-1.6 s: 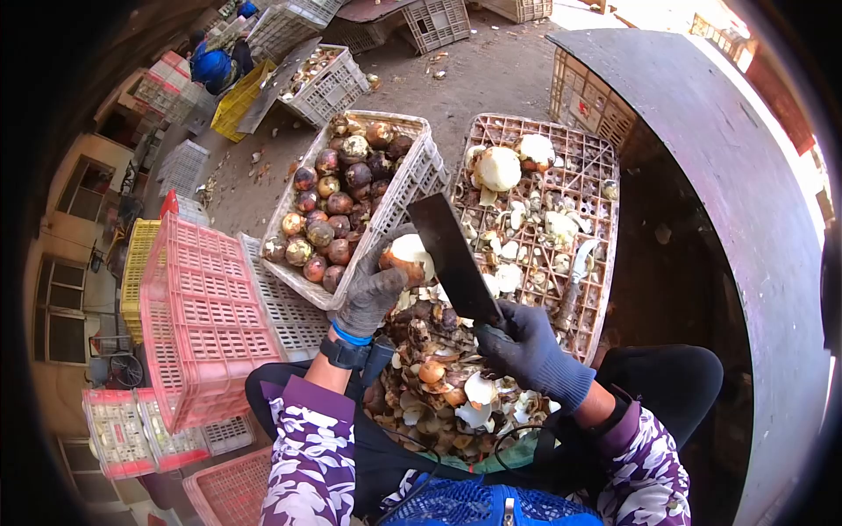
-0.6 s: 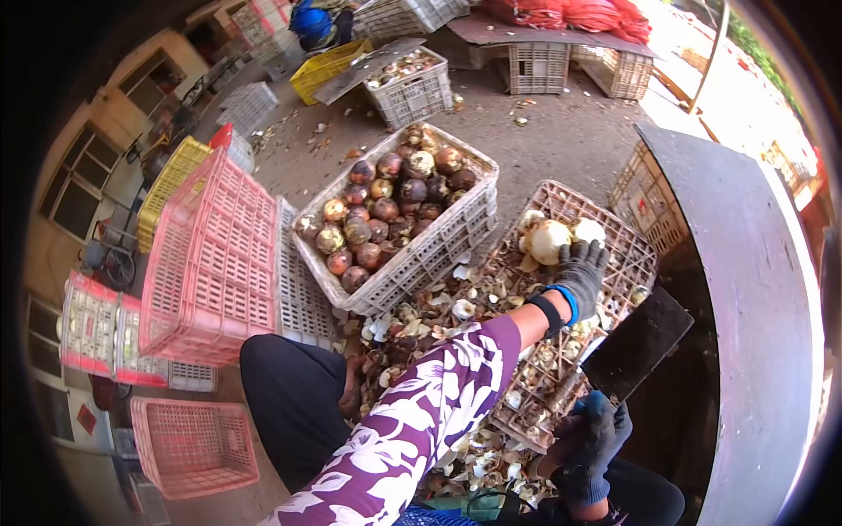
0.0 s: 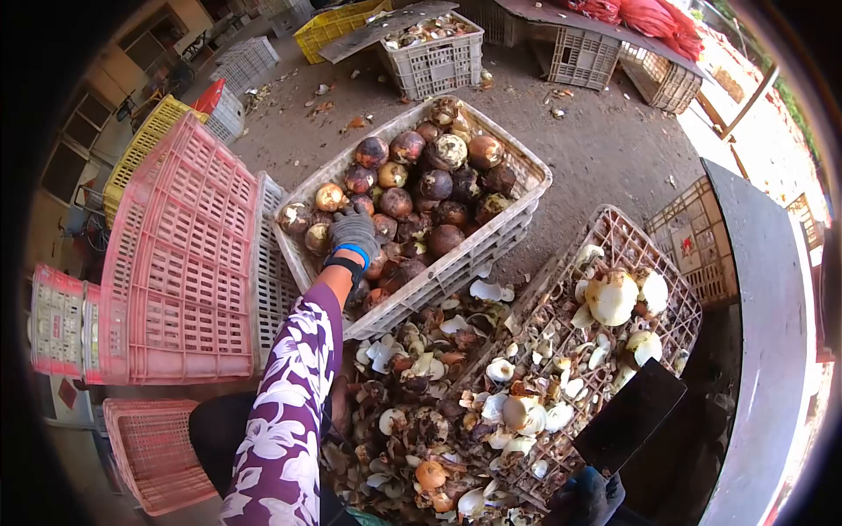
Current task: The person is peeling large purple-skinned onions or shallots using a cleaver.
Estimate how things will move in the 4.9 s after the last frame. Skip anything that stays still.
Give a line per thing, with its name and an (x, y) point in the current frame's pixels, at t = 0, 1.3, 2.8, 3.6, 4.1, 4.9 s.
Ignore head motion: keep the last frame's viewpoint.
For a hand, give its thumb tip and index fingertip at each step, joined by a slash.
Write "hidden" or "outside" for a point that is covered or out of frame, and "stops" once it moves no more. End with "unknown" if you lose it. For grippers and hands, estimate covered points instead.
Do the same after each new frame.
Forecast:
dark cleaver: (628, 418) (558, 467) (531, 421) (566, 446) (539, 455) (535, 463)
mottled purple onion, pale inside: (350, 221) (485, 427) (499, 435) (500, 421) (495, 409) (496, 411)
left hand: (383, 240)/(354, 203) (494, 464)/(500, 397) (501, 473)/(511, 407) (495, 447)/(518, 400) (495, 436)/(505, 383) (500, 437)/(500, 385)
right hand: (591, 469)/(587, 476) (534, 517)/(529, 515) (517, 466)/(519, 466) (537, 495)/(528, 497) (517, 504)/(512, 507) (519, 516)/(526, 513)

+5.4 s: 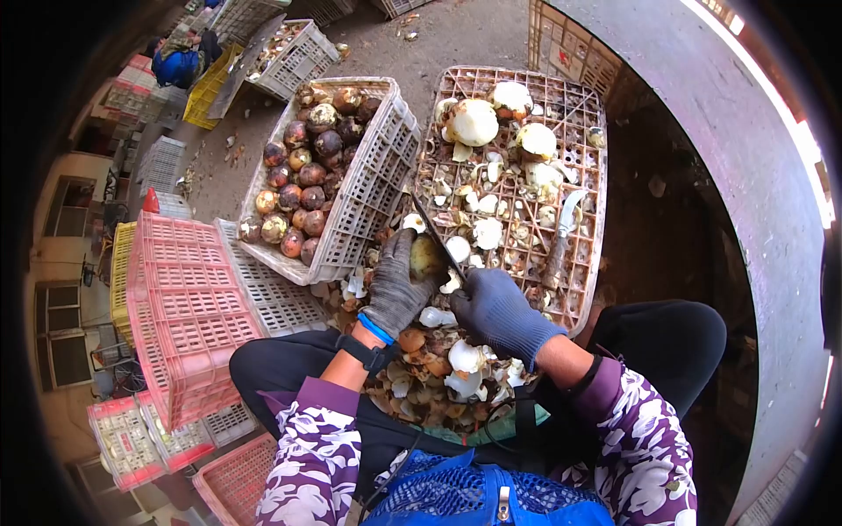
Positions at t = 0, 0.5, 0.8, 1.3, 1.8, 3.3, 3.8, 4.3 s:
dark cleaver: (439, 242) (432, 234) (427, 234) (439, 240) (432, 253) (567, 209) (507, 189) (512, 195)
mottled purple onion, pale inside: (425, 256) (424, 256) (427, 262) (390, 246) (366, 229) (458, 78) (467, 85) (467, 85)
left hand: (437, 277)/(408, 232) (438, 276)/(410, 224) (438, 279)/(412, 230) (409, 273)/(380, 215) (364, 251)/(367, 194) (498, 78)/(471, 63) (298, 167)/(290, 158) (288, 228)/(271, 218)
right hand: (456, 298)/(472, 298) (447, 286)/(464, 289) (443, 285)/(457, 288) (456, 285)/(464, 292) (465, 328)/(467, 329) (560, 279)/(556, 284) (508, 248)/(509, 272) (506, 258)/(510, 261)

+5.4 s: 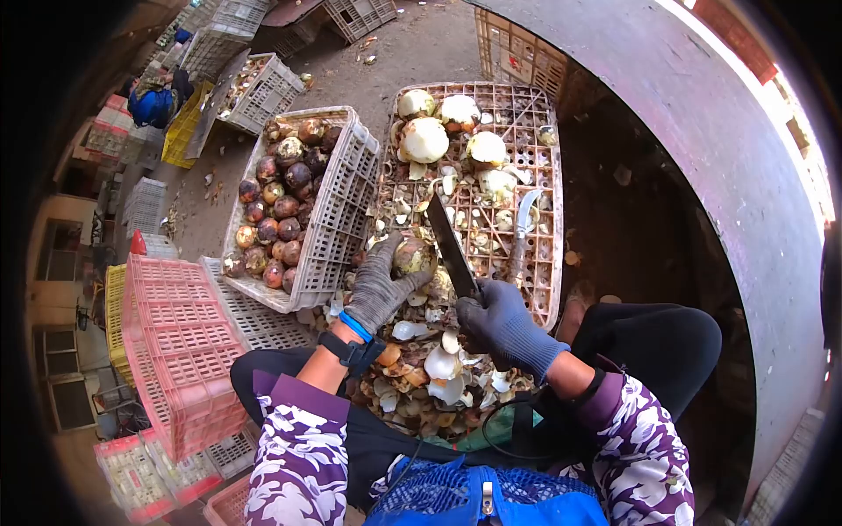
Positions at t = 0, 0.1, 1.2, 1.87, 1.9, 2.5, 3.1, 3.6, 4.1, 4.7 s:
dark cleaver: (451, 247) (452, 242) (424, 245) (433, 254) (438, 253) (425, 255) (416, 270) (394, 259) (397, 224) (411, 235)
greenish onion: (410, 256) (414, 257) (414, 264) (399, 253) (406, 253) (388, 270) (394, 272) (394, 280) (334, 257) (382, 246)
left hand: (426, 273)/(401, 232) (428, 276)/(401, 236) (430, 285)/(398, 242) (401, 276)/(385, 229) (408, 278)/(390, 230) (401, 289)/(376, 250) (410, 292)/(383, 248) (408, 299)/(382, 252) (337, 278)/(333, 230) (358, 244)/(377, 230)
right hand: (460, 302)/(467, 308) (463, 305)/(472, 303) (443, 290)/(455, 292) (443, 306)/(449, 314) (447, 305)/(451, 314) (437, 317)/(453, 323) (436, 325)/(455, 330) (407, 303)/(428, 302) (418, 296)/(418, 289) (420, 304)/(419, 305)

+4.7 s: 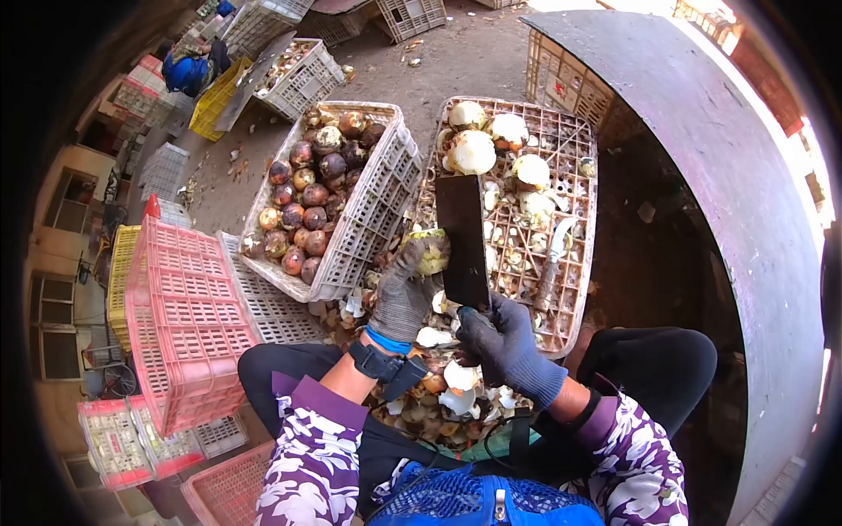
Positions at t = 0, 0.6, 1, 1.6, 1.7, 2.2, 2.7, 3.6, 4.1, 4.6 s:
dark cleaver: (463, 245) (587, 235) (607, 237) (532, 212) (526, 208) (531, 213) (517, 254) (477, 283) (463, 287) (465, 282)
greenish onion: (429, 251) (512, 134) (544, 140) stops
orange-pink onion: (316, 242) (316, 242) (316, 242) (316, 235) (315, 234) (315, 228) (396, 253) (414, 291) (423, 285) (426, 285)
left hand: (407, 245)/(424, 235) (536, 152)/(504, 117) (565, 157)/(539, 114) (318, 235)/(315, 222) (323, 254)/(315, 230) (326, 235)/(310, 217) (413, 269)/(400, 235) (427, 313)/(410, 264) (432, 312)/(412, 261) (434, 306)/(416, 264)
right hand: (463, 313)/(459, 314) (565, 298)/(559, 298) (591, 293)/(592, 296) (524, 269)/(522, 283) (518, 265)/(516, 281) (521, 269)/(518, 280) (519, 313)/(516, 314) (487, 339)/(488, 346) (471, 337)/(473, 347) (476, 340)/(484, 341)

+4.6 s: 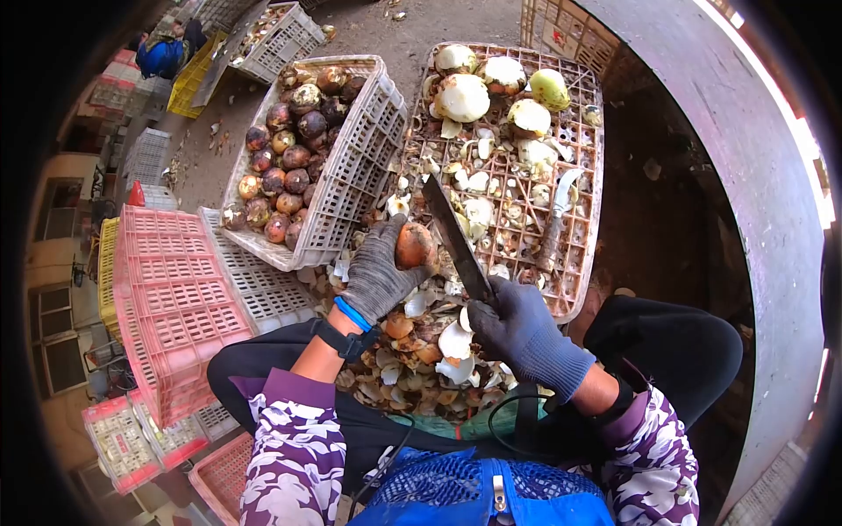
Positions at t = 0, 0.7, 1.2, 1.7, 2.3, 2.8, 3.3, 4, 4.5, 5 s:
dark cleaver: (458, 241) (437, 231) (415, 216) (417, 213) (445, 240) (432, 240) (433, 260) (401, 235) (448, 187) (442, 206)
orange-pink onion: (414, 245) (414, 244) (409, 248) (397, 258) (409, 238) (392, 255) (393, 254) (389, 257) (343, 229) (389, 223)
left hand: (425, 269)/(402, 222) (432, 269)/(400, 218) (424, 273)/(394, 220) (416, 282)/(391, 228) (428, 267)/(395, 211) (405, 272)/(381, 223) (406, 272)/(382, 224) (408, 278)/(378, 228) (331, 245)/(349, 194) (364, 222)/(389, 201)
right hand: (473, 308)/(482, 309) (457, 290)/(474, 297) (434, 272)/(448, 271) (433, 267)/(450, 267) (455, 295)/(460, 310) (445, 305)/(458, 308) (457, 316)/(473, 331) (420, 284)/(434, 283) (464, 284)/(456, 277) (452, 294)/(446, 291)

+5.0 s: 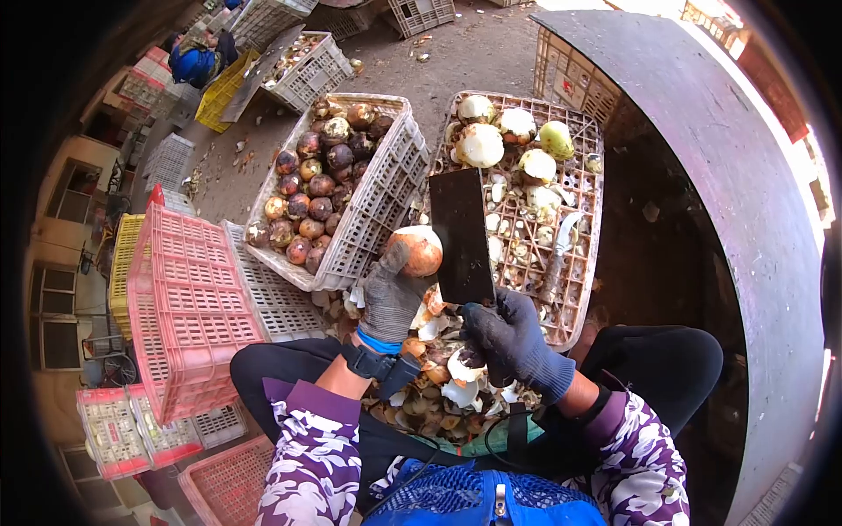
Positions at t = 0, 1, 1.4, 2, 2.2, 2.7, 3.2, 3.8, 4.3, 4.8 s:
dark cleaver: (462, 239) (550, 236) (514, 232) (491, 238) (478, 252) (506, 280) (484, 279) (477, 286) (475, 284) (471, 283)
orange-pink onion: (414, 251) (508, 169) stops
reddish-purple onion: (299, 250) (299, 250) (299, 250) (295, 249) (307, 222) (451, 257) (442, 270) (432, 274) stops
left hand: (395, 248)/(415, 233) (522, 188)/(490, 149) (337, 194)/(333, 184) (309, 244)/(290, 241) (312, 218)/(302, 213) (458, 265)/(443, 235) (453, 289)/(430, 247) (442, 295)/(424, 249) (442, 299)/(420, 252) (446, 297)/(428, 251)
right hand: (467, 311)/(461, 311) (546, 285)/(541, 301) (514, 281)/(516, 287) (490, 286)/(494, 289) (496, 303)/(508, 299) (511, 330)/(513, 344) (492, 330)/(496, 343) (487, 337)/(489, 345) (485, 339)/(490, 348) (483, 337)/(496, 346)

